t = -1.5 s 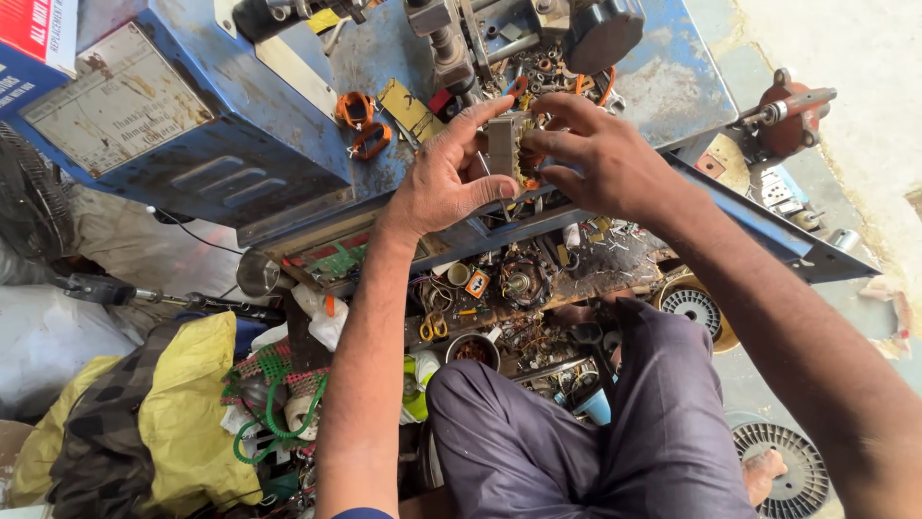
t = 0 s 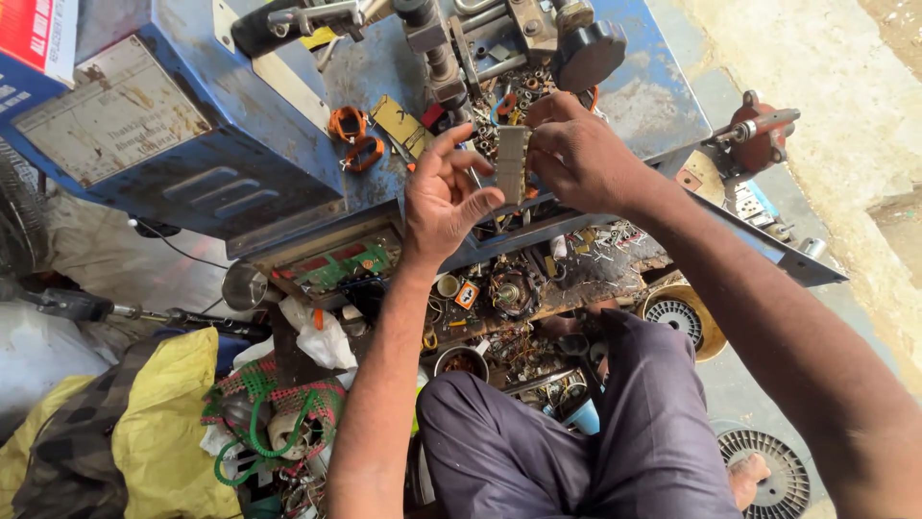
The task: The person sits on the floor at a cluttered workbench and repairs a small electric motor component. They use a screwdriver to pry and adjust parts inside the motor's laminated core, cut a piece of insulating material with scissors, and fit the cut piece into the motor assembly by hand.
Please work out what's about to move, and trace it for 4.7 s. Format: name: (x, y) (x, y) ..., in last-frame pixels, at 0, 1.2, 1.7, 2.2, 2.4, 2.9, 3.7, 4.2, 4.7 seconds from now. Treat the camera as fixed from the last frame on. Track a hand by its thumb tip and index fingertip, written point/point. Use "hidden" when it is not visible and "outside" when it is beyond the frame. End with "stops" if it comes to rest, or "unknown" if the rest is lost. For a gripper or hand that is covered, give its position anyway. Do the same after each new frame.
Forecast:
laminated motor stator with copper coils: (514, 163) (501, 157) (506, 156) (511, 157) (511, 157) (511, 171) (527, 162) (528, 162) (528, 193)
left hand: (499, 197)/(467, 130) (492, 192)/(478, 112) (502, 191)/(493, 120) (506, 190)/(492, 118) (507, 190)/(498, 121) (505, 205)/(494, 126) (515, 211)/(499, 125) (523, 201)/(499, 130) (530, 231)/(505, 149)
right hand: (533, 166)/(530, 162) (529, 163)/(528, 165) (533, 168)/(536, 176) (543, 156)/(537, 169) (539, 157)/(536, 172) (537, 169)/(540, 165) (549, 177)/(557, 164) (585, 237)/(588, 224) (573, 228)/(565, 191)

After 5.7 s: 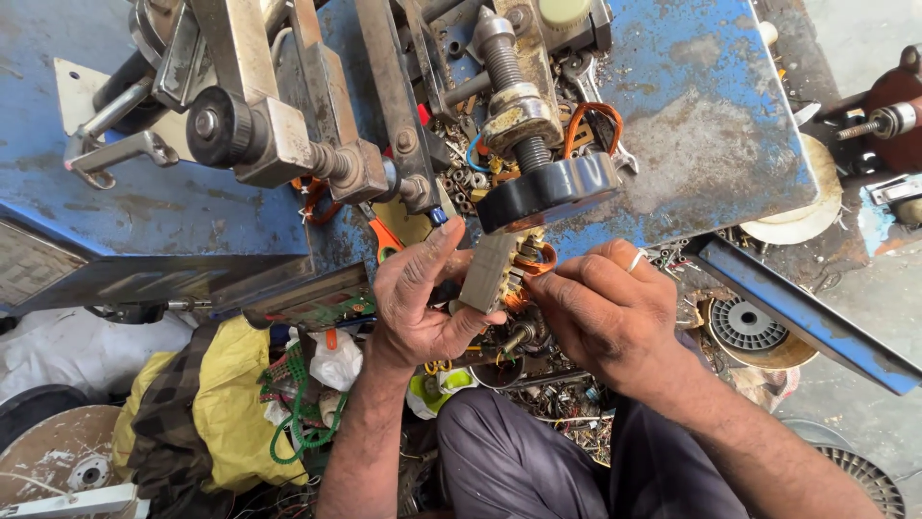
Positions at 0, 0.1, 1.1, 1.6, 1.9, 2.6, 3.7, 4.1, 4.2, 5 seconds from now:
laminated motor stator with copper coils: (494, 270) (492, 267) (475, 240) (479, 222) (480, 217) (480, 214) (488, 180) (500, 157) (496, 155) (495, 165)
left hand: (505, 319)/(455, 217) (505, 319)/(456, 220) (470, 292)/(418, 186) (472, 284)/(422, 174) (474, 279)/(423, 174) (481, 290)/(439, 178) (494, 269)/(442, 169) (499, 251)/(459, 146) (491, 251)/(455, 143) (489, 244)/(429, 144)
right hand: (541, 293)/(533, 277) (538, 292)/(531, 276) (507, 259)/(511, 237) (506, 241)/(515, 228) (505, 234)/(521, 229) (508, 229)/(519, 217) (524, 203)/(543, 181) (530, 188)/(550, 162) (530, 189)/(548, 165) (529, 169)/(541, 168)

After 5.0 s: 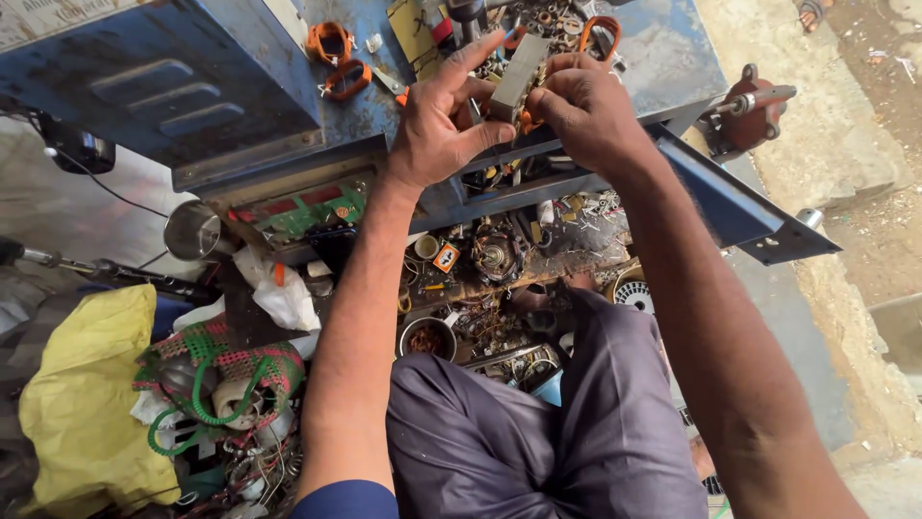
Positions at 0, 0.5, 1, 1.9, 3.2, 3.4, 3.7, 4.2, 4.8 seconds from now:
laminated motor stator with copper coils: (520, 79) (519, 77) (519, 75) (508, 75) (503, 106) (499, 109) stops
left hand: (516, 135)/(494, 34) (515, 137)/(493, 35) (516, 131)/(496, 34) (516, 134)/(492, 36) (509, 158)/(483, 68) (507, 162)/(479, 71) (503, 157)/(475, 72) (507, 157)/(467, 57) (510, 166)/(478, 63)
right hand: (535, 98)/(536, 106) (530, 111)/(532, 113) (530, 102)/(532, 102) (541, 96)/(545, 83) (536, 156)/(527, 113) (534, 151)/(530, 104) (544, 145)/(539, 100) (523, 140)/(528, 121) (518, 149)/(527, 130)

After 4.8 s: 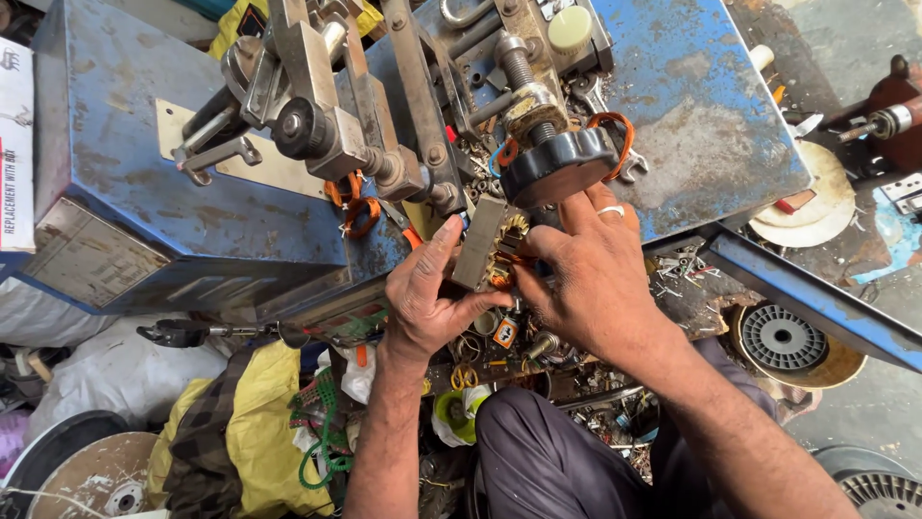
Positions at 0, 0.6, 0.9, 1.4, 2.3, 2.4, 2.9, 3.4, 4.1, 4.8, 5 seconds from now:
left hand: (508, 304)/(452, 220) (511, 305)/(458, 231) (505, 307)/(459, 223) (498, 308)/(457, 222) (491, 307)/(458, 196) (493, 307)/(461, 198) (495, 304)/(464, 208) (486, 295)/(456, 201) (492, 301)/(455, 202) (500, 300)/(458, 222) (489, 299)/(457, 213)
right hand: (520, 279)/(530, 256) (524, 284)/(529, 265) (522, 283)/(531, 262) (524, 283)/(529, 261) (520, 268)/(535, 257) (520, 269)/(533, 257) (519, 261)/(530, 252) (530, 280)/(526, 257) (523, 288)/(524, 272) stops

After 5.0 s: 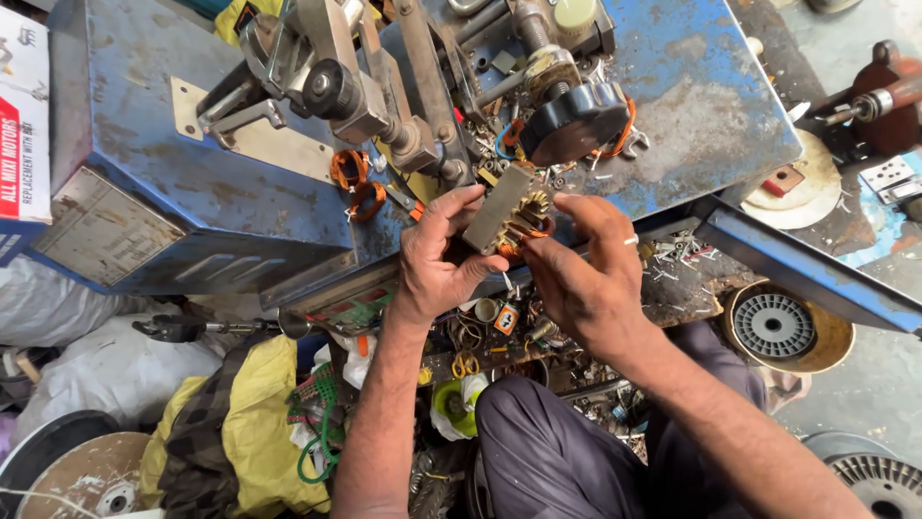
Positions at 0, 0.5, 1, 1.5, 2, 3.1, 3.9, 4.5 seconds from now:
left hand: (506, 270)/(476, 189) (515, 278)/(478, 188) (521, 279)/(490, 209) (506, 276)/(472, 190) (502, 276)/(472, 172) (508, 269)/(481, 173) (512, 267)/(473, 175) (514, 273)/(477, 179)
right hand: (531, 256)/(536, 243) (535, 262)/(534, 244) (537, 258)/(544, 245) (532, 245)/(539, 223) (531, 225)/(542, 226) (541, 242)/(542, 224) (531, 247)/(541, 232) (533, 252)/(541, 237)

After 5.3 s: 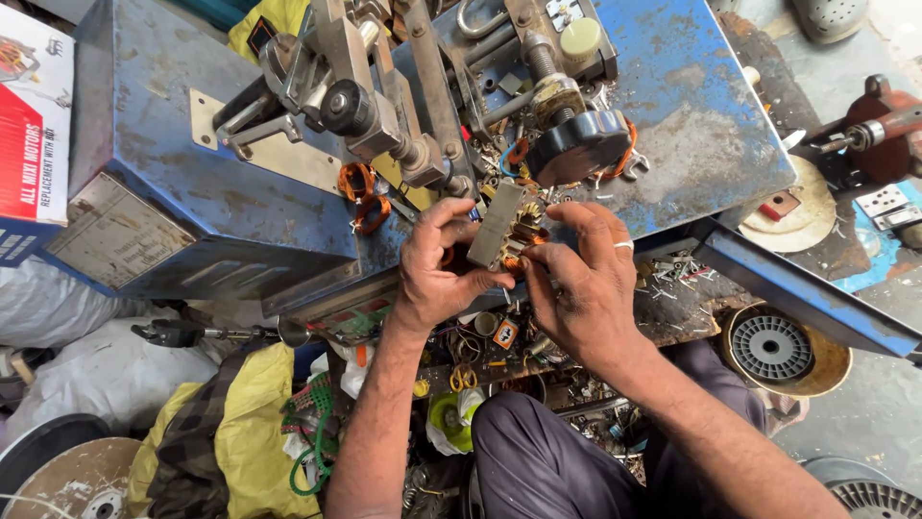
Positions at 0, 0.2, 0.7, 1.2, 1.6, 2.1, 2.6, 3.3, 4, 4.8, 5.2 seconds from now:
left hand: (509, 288)/(465, 204) (511, 287)/(466, 205) (515, 282)/(471, 199) (503, 283)/(477, 200) (502, 283)/(470, 200) (502, 282)/(471, 200) (506, 284)/(468, 199) (509, 284)/(479, 203) (514, 295)/(478, 199) (507, 290)/(466, 193) (501, 285)/(467, 183)
right hand: (528, 264)/(534, 250) (529, 264)/(536, 252) (529, 264)/(536, 251) (535, 271)/(528, 257) (533, 271)/(524, 255) (521, 278)/(514, 248) (521, 268)/(522, 255) (535, 279)/(533, 261) (550, 277)/(528, 257) (526, 246)/(536, 239) (527, 241)/(535, 239)

